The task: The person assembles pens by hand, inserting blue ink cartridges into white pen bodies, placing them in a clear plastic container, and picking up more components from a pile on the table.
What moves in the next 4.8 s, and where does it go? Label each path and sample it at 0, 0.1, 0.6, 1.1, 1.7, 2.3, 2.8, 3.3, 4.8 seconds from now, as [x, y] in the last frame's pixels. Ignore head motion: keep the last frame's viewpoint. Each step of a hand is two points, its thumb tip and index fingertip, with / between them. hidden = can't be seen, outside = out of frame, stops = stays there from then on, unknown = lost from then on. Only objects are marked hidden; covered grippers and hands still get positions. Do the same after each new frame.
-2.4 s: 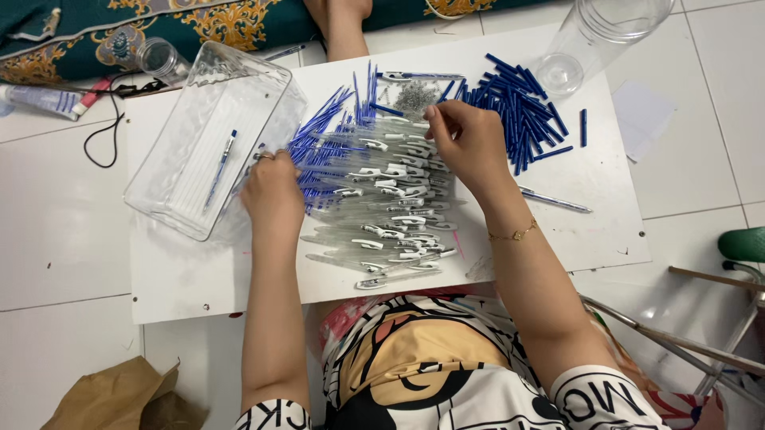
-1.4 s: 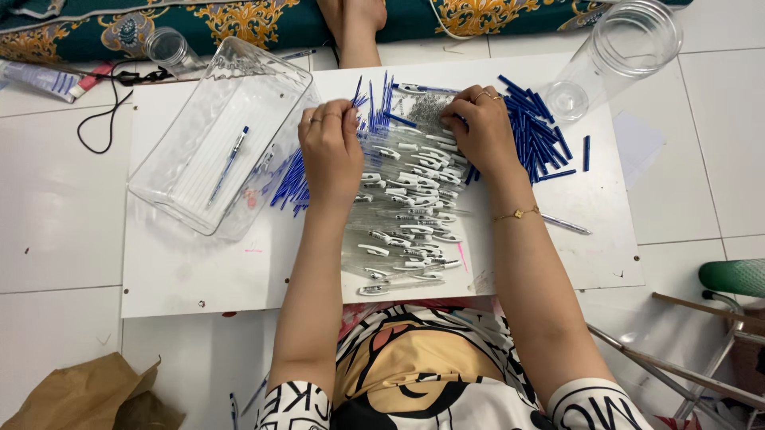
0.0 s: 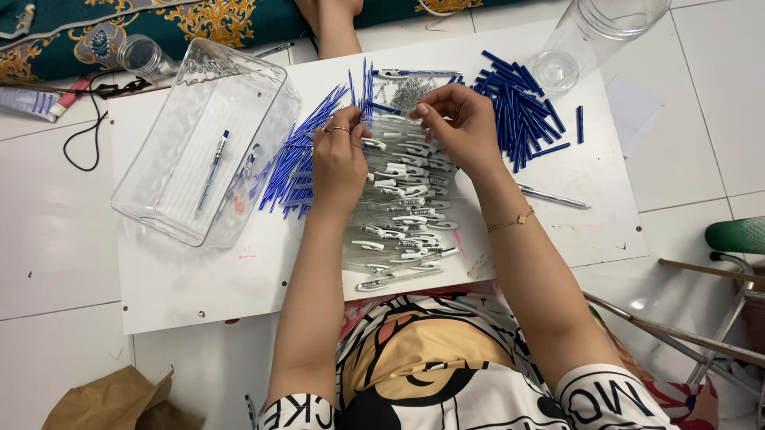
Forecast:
left hand: [359, 123]/[363, 119] [359, 122]/[363, 117] [356, 128]/[363, 113] [356, 128]/[364, 113] [353, 130]/[370, 119] [357, 129]/[371, 118] [355, 132]/[377, 125] [369, 134]/[384, 128] [384, 128]/[382, 131]
right hand: [418, 105]/[419, 103] [424, 102]/[425, 98] [431, 100]/[438, 106] [429, 103]/[435, 106] [418, 109]/[423, 112] [414, 111]/[418, 112] [413, 116]/[411, 113] [407, 121]/[406, 117] [407, 116]/[399, 113]

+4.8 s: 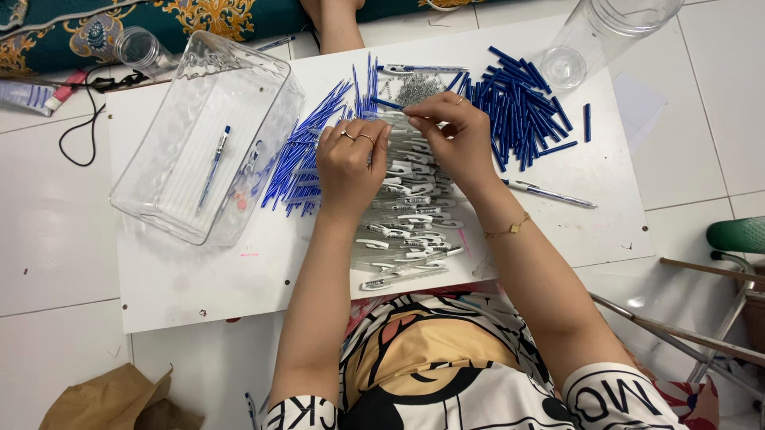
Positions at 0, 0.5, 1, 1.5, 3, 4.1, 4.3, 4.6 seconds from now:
blue ink cartridge: [371, 121] [356, 117] [350, 116] [340, 125] [338, 119] stops
left hand: [390, 125]/[387, 128] [359, 118]/[361, 102] [348, 123]/[352, 115] [339, 114]/[336, 107] [321, 114]/[314, 107] stops
right hand: [412, 113]/[404, 110] [427, 98]/[429, 102] [459, 104]/[467, 87] [464, 96]/[466, 93] [393, 143]/[378, 142] [406, 126]/[400, 124] stops

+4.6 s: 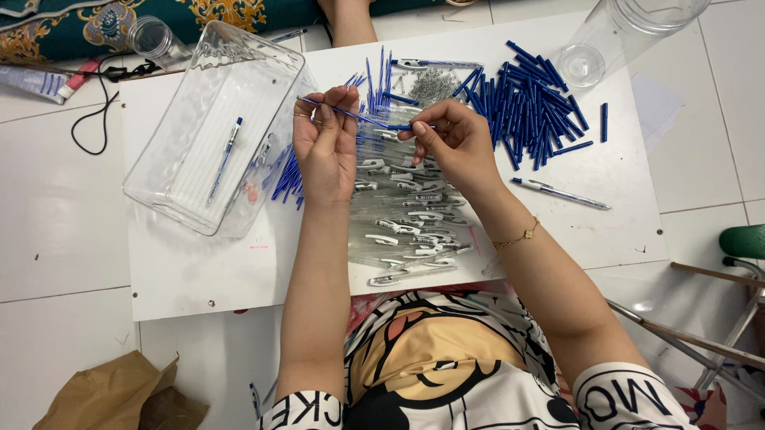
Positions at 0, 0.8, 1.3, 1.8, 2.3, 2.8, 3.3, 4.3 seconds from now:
blue ink cartridge: [347, 112] [364, 101] [321, 83] [274, 50] [288, 54] [294, 63] [305, 42] [428, 102]
dark blue pen tube: [406, 127] [406, 124] [370, 116] [297, 100] [300, 99] [304, 97] [315, 97] [386, 129]
clear pen body with white clip: hidden hidden hidden hidden hidden hidden [386, 191] [505, 58]
left hand: [327, 107]/[320, 100] [400, 110]/[407, 115] [357, 107]/[372, 106] [298, 98]/[317, 96] [303, 100]/[318, 94] [306, 100]/[323, 92] [315, 99]/[331, 94] [389, 131]/[401, 127]
right hand: [416, 124]/[412, 121] [415, 122]/[414, 125] [429, 113]/[433, 99] [469, 103]/[470, 113] [435, 148]/[433, 148] [390, 227]/[393, 216] [388, 208]/[390, 205] [512, 41]/[493, 57]

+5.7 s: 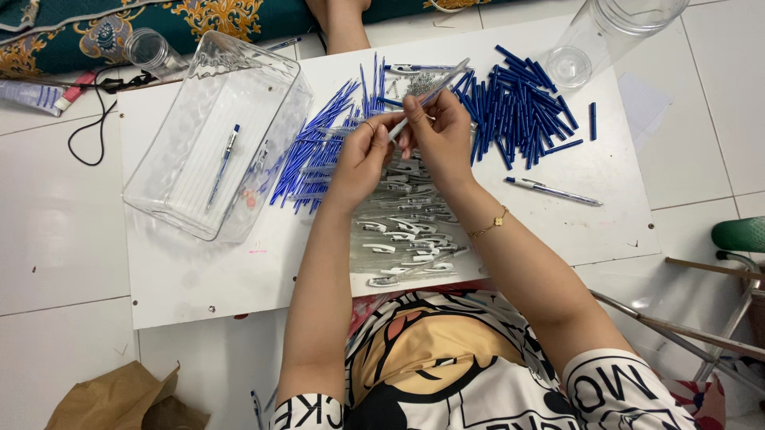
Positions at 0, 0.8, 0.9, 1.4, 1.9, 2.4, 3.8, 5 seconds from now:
clear pen body with white clip: [428, 98] [434, 95] [432, 98] [218, 142] [252, 152] stops
left hand: [381, 125]/[407, 116] [388, 131]/[394, 122] [385, 128]/[394, 125] [193, 161]/[188, 159] [225, 142]/[209, 141] [331, 132]/[345, 128] [325, 159]/[321, 153] [385, 114]/[388, 115]
right hand: [409, 100]/[410, 107] [409, 96]/[412, 104] [413, 96]/[408, 104] [436, 79]/[417, 101] [418, 94]/[412, 110] [451, 105]/[447, 93] [434, 101]/[432, 101] [410, 107]/[412, 105]

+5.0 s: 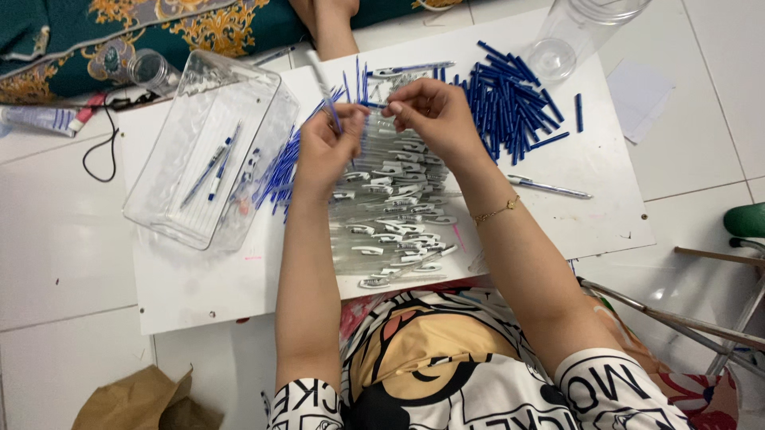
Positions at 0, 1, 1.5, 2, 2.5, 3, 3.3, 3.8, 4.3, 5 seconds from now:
blue ink cartridge: [336, 122] [296, 118] [322, 116] [337, 106] [449, 50] [420, 69] [385, 99] [370, 85] [382, 97] [391, 106]
clear pen body with white clip: [326, 93] [263, 105] [287, 104] [268, 108] [370, 125] [365, 132] [342, 140] [328, 136] [341, 139] [344, 144]
left hand: [364, 114]/[368, 115] [278, 110]/[288, 115] [318, 111]/[328, 118] [283, 104]/[300, 85] [362, 130]/[375, 149] [367, 131]/[377, 142] [365, 121]/[374, 109] [347, 120]/[349, 120] [356, 123]/[359, 123] [366, 130]/[372, 119]
right hand: [387, 106]/[390, 103] [350, 141]/[353, 132] [356, 134]/[357, 121] [368, 119]/[364, 117] [423, 72]/[431, 81] [386, 103]/[406, 106] [366, 122]/[369, 124] [408, 86]/[400, 85] [448, 97]/[454, 99] [435, 74]/[429, 60]

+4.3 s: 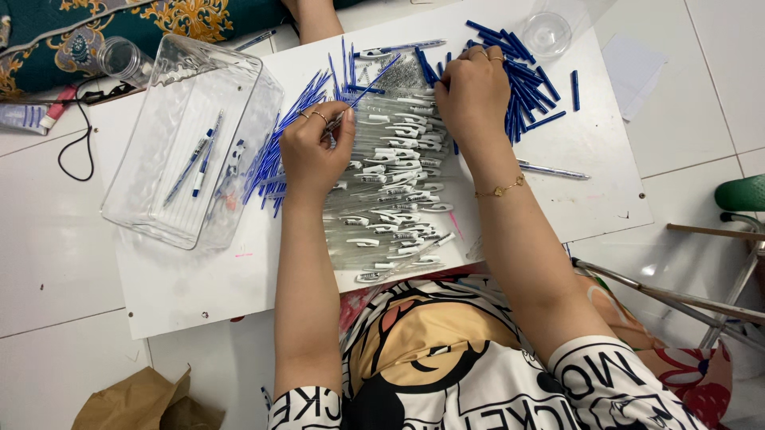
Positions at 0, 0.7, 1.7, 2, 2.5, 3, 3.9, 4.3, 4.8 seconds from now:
clear pen body with white clip: [331, 129] [334, 135] [338, 127] [341, 124] [348, 116] [350, 120] [201, 127] [202, 157] [205, 184]
dark blue pen tube: hidden [432, 45] [421, 58] [419, 60] [393, 83] [393, 89] hidden hidden hidden
left hand: [346, 112]/[350, 111] [357, 118]/[363, 107] [361, 117]/[357, 108] [353, 117]/[359, 98] [361, 118]/[357, 88] [365, 121]/[363, 94] [206, 112]/[186, 94] [210, 164]/[201, 168] [274, 150]/[276, 149]
right hand: [440, 81]/[446, 83] [427, 56]/[420, 42] [406, 66]/[412, 65] [402, 67]/[407, 59] [374, 92]/[384, 77] [371, 101]/[378, 94] [403, 72]/[405, 75] [424, 66]/[433, 84] [434, 85]/[408, 80]

